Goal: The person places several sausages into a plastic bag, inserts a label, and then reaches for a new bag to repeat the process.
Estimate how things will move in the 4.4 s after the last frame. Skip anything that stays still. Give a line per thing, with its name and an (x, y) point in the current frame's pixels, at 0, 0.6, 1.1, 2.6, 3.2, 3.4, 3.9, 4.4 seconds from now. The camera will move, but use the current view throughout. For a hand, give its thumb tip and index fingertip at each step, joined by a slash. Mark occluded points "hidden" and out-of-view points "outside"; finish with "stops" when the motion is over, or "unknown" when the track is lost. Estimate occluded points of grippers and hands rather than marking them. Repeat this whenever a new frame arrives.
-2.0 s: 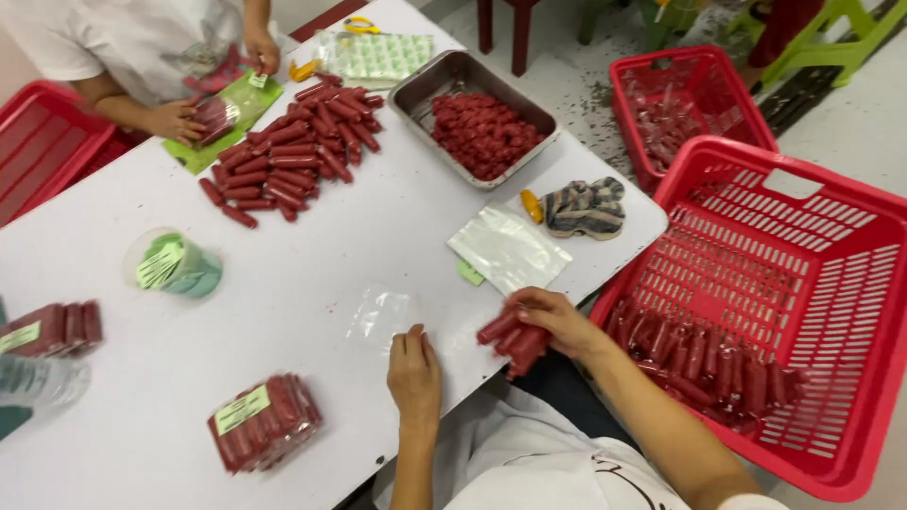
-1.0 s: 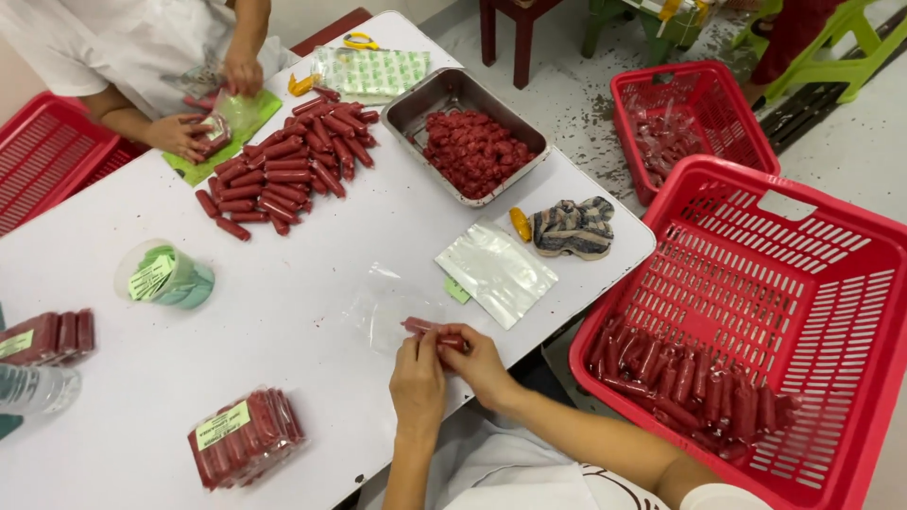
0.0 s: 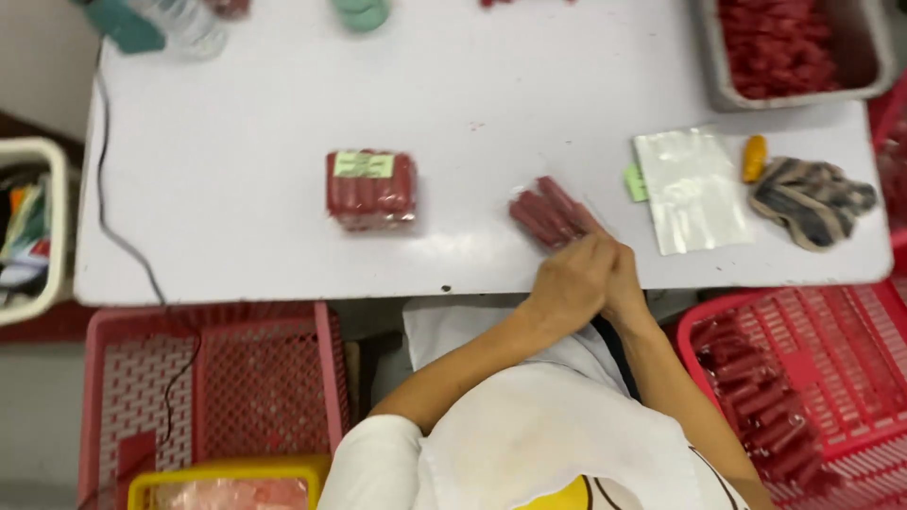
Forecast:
clear plastic bag: (550, 213) (557, 219) (553, 231) (568, 239) (566, 235) (549, 239) (543, 223) (529, 231)
bunch of red sausages: (550, 214) (553, 219) (546, 228) (550, 232) (559, 231) (549, 232) (539, 216) (526, 223)
single red sausage: hidden hidden hidden (626, 271) (578, 248) hidden hidden hidden
left hand: (603, 263)/(608, 257) (538, 228)/(531, 218) (541, 223)/(531, 216) (536, 222)/(528, 215) (522, 221)/(523, 214) (516, 225)/(517, 208) (562, 260)/(566, 250) (537, 292)/(538, 276)
right hand: (553, 257)/(555, 236) (575, 226)/(586, 201) (576, 253)/(559, 237) (623, 282)/(627, 262) (582, 257)/(586, 250) (563, 278)/(559, 269) (570, 240)/(574, 229) (535, 259)/(534, 218)

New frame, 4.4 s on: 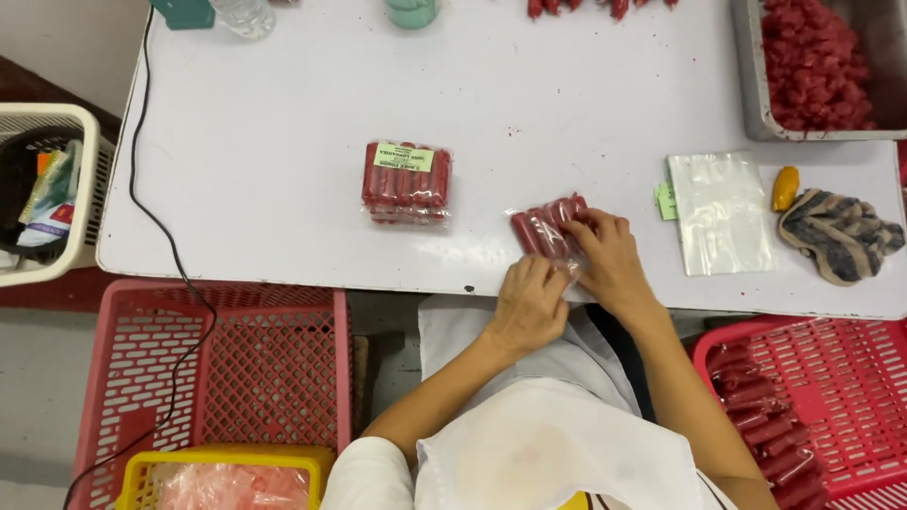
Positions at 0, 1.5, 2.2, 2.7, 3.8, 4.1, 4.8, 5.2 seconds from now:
clear plastic bag: (553, 235) (569, 216) (560, 217) (560, 217) (560, 217) (560, 217) (564, 213) (573, 249)
bunch of red sausages: (550, 228) (563, 204) (556, 204) (556, 204) (556, 204) (556, 204) (561, 200) (567, 240)
green paper label: hidden (662, 195) (669, 194) (671, 202) (668, 203) (671, 211) (585, 309) (584, 253)
left hand: (561, 294)/(565, 279) (604, 267)/(609, 259) (662, 226)/(669, 192) (652, 222)/(669, 194) (640, 228)/(660, 198) (668, 210)/(660, 194) (571, 262)/(569, 259) (599, 294)/(614, 284)
right hand: (559, 263)/(562, 222) (671, 211)/(671, 209) (671, 217)/(673, 219) (673, 220)/(678, 224) (670, 217)/(674, 219) (680, 216)/(682, 217) (592, 310)/(595, 316) (595, 267)/(593, 267)

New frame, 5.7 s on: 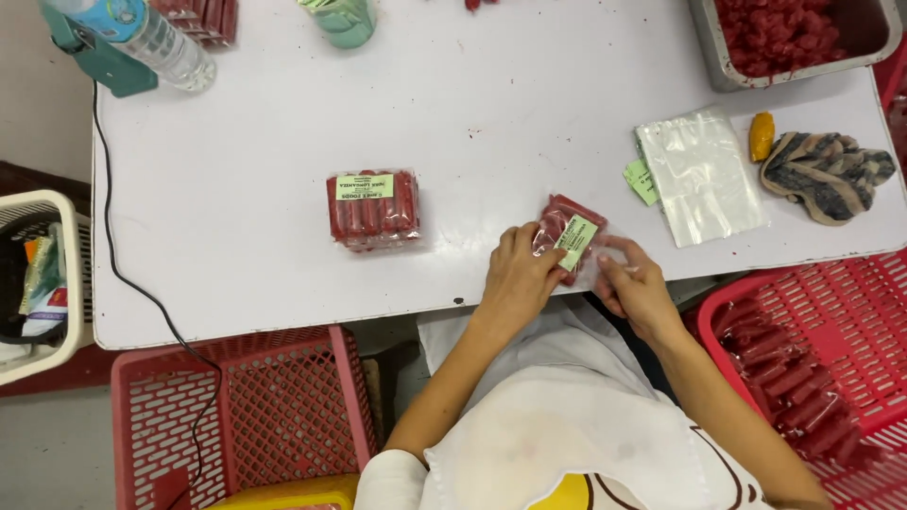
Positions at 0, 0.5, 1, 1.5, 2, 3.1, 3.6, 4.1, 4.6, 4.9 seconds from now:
clear plastic bag: (574, 244) (580, 247) (532, 211) (536, 249) (541, 231) (358, 213) (308, 187) (299, 188) stops
bunch of red sausages: (565, 237) (562, 242) (532, 212) (536, 251) (540, 231) (358, 213) (308, 187) (299, 188) stops
green paper label: (574, 242) hidden hidden hidden hidden (354, 199) (303, 176) (296, 175) stops
stack of packaged sausages: (374, 208) (374, 208) (374, 208) (374, 208) (374, 208) (374, 208) (320, 207) (313, 203) stops
left hand: (564, 274)/(560, 253) (610, 223)/(613, 221) (525, 208)/(518, 205) (539, 243)/(526, 241) (528, 253)/(517, 221) (312, 221)/(290, 204) (280, 198)/(269, 196) (371, 234)/(360, 223) (723, 232)/(721, 229) (720, 238)/(722, 233)
right hand: (602, 257)/(599, 240) (617, 287)/(607, 290) (555, 188)/(558, 151) (541, 281)/(537, 261) (543, 245)/(552, 208) (422, 199)/(431, 177) (325, 200)/(340, 176) (534, 267)/(510, 260) (719, 349)/(707, 331) (688, 355)/(682, 339)

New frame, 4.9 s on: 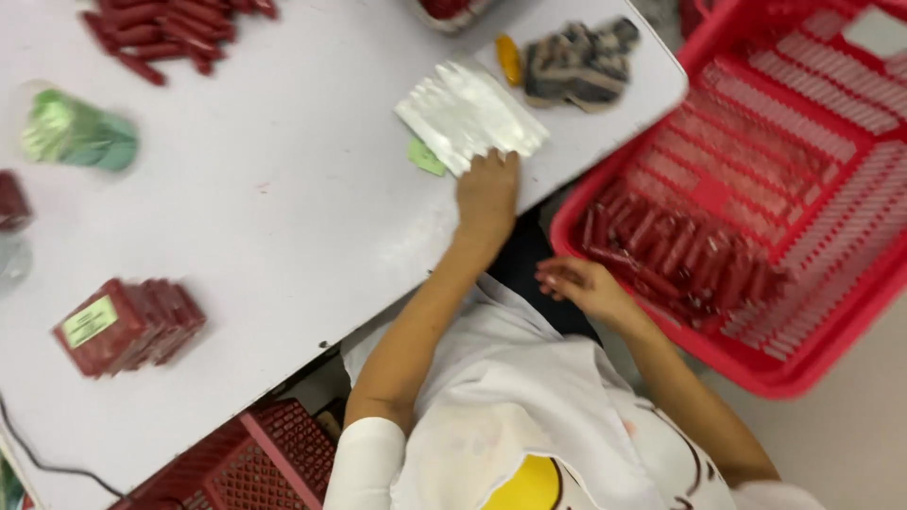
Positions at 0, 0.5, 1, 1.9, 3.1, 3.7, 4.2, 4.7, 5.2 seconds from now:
clear plastic bag: (472, 120) (531, 219) (387, 169) (394, 159) (391, 162) (354, 181) (339, 225) (324, 259) (319, 231)
bunch of red sausages: hidden hidden hidden hidden hidden hidden (594, 232) (389, 246) (390, 221)
left hand: (507, 167)/(507, 162) (572, 234)/(560, 222) (405, 195)/(419, 188) (412, 205)/(419, 196) (413, 204)/(420, 196) (385, 211)/(388, 207) (392, 234)/(392, 234) (354, 230)/(361, 225) (379, 241)/(378, 234)
right hand: (548, 281)/(540, 267) (558, 247)/(559, 236) (659, 293)/(664, 270) (597, 253)/(582, 239) (632, 233)/(631, 221) (589, 230)/(596, 221) (613, 207)/(606, 201) (412, 260)/(390, 238) (401, 235)/(404, 214)

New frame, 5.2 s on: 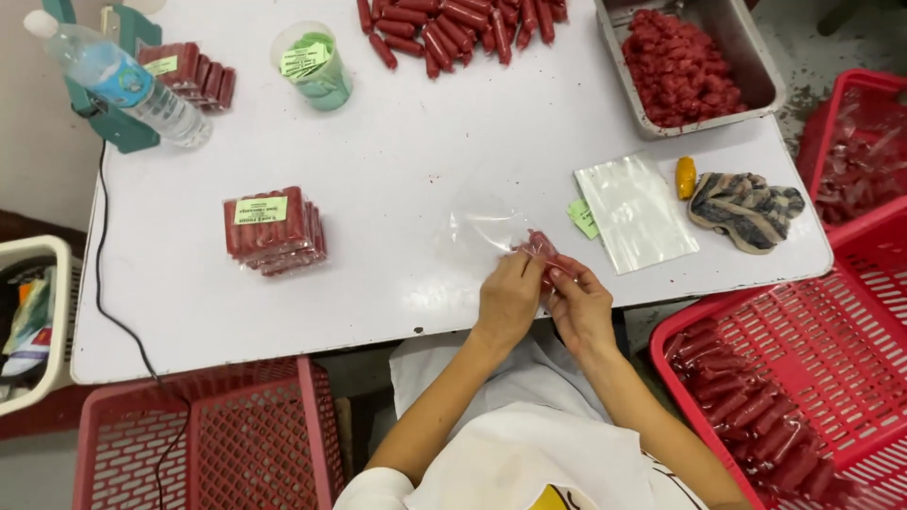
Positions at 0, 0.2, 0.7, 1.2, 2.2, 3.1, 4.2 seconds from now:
clear plastic bag: (493, 234) (476, 227) (488, 240) (514, 265) (520, 279) (525, 282) (486, 270)
bunch of red sausages: (546, 255) (522, 255) (498, 254) (506, 260) (506, 274) (516, 280) (476, 257)
left hand: (539, 266)/(542, 260) (540, 263)/(543, 255) (542, 273)/(543, 273) (553, 278)/(563, 272) (499, 258)/(481, 262) (505, 275)/(491, 272) (517, 309)/(490, 264)
right hand: (551, 270)/(558, 256) (536, 278)/(545, 258) (524, 277)/(517, 258) (522, 296)/(518, 271) (720, 353)/(711, 338) (549, 281)/(560, 265) (540, 336)/(561, 338)

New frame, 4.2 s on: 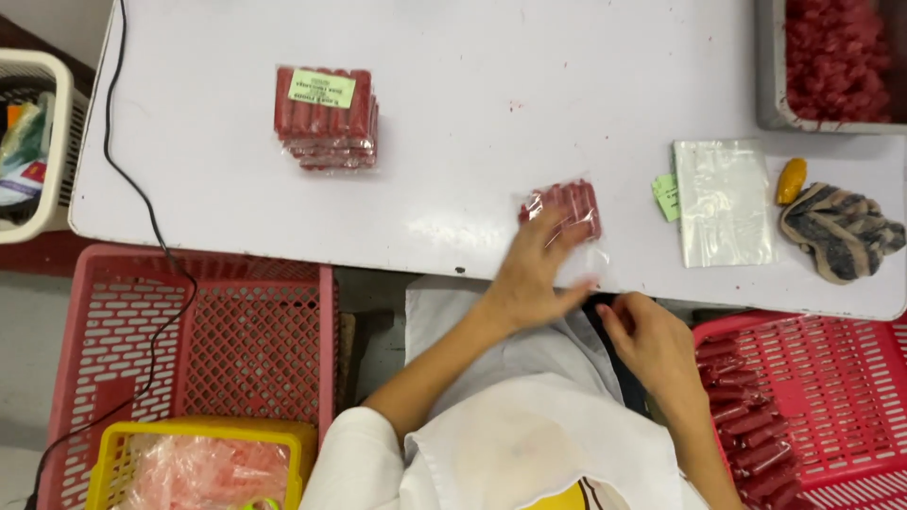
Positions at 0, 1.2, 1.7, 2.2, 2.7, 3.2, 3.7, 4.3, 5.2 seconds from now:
clear plastic bag: (564, 227) (539, 222) (556, 204) (556, 204) (556, 204) (556, 204) (556, 204) (556, 204) (563, 186)
bunch of red sausages: (561, 211) (537, 210) (557, 186) (557, 186) (557, 186) (557, 186) (557, 186) (557, 186) (560, 170)
small yellow tool: (791, 180) (791, 180) (794, 181) (628, 145) (565, 159) (796, 192) (783, 182) stops
green paper label: hidden hidden hidden hidden hidden hidden (678, 190) (678, 200) (591, 278)
left hand: (598, 279)/(586, 224) (555, 262)/(548, 258) (549, 219)/(561, 215) (558, 219)/(558, 217) (554, 221)/(555, 225) (551, 202)/(567, 188) (638, 267)/(671, 259) (667, 223)/(661, 191) (573, 231)/(576, 232)
right hand: (598, 311)/(616, 318) (552, 256)/(554, 208) (827, 162)/(818, 158) (632, 138)/(645, 113) (558, 156)/(558, 131) (793, 209)/(798, 199) (685, 215)/(682, 211) (692, 219)/(688, 207) (600, 286)/(599, 287)

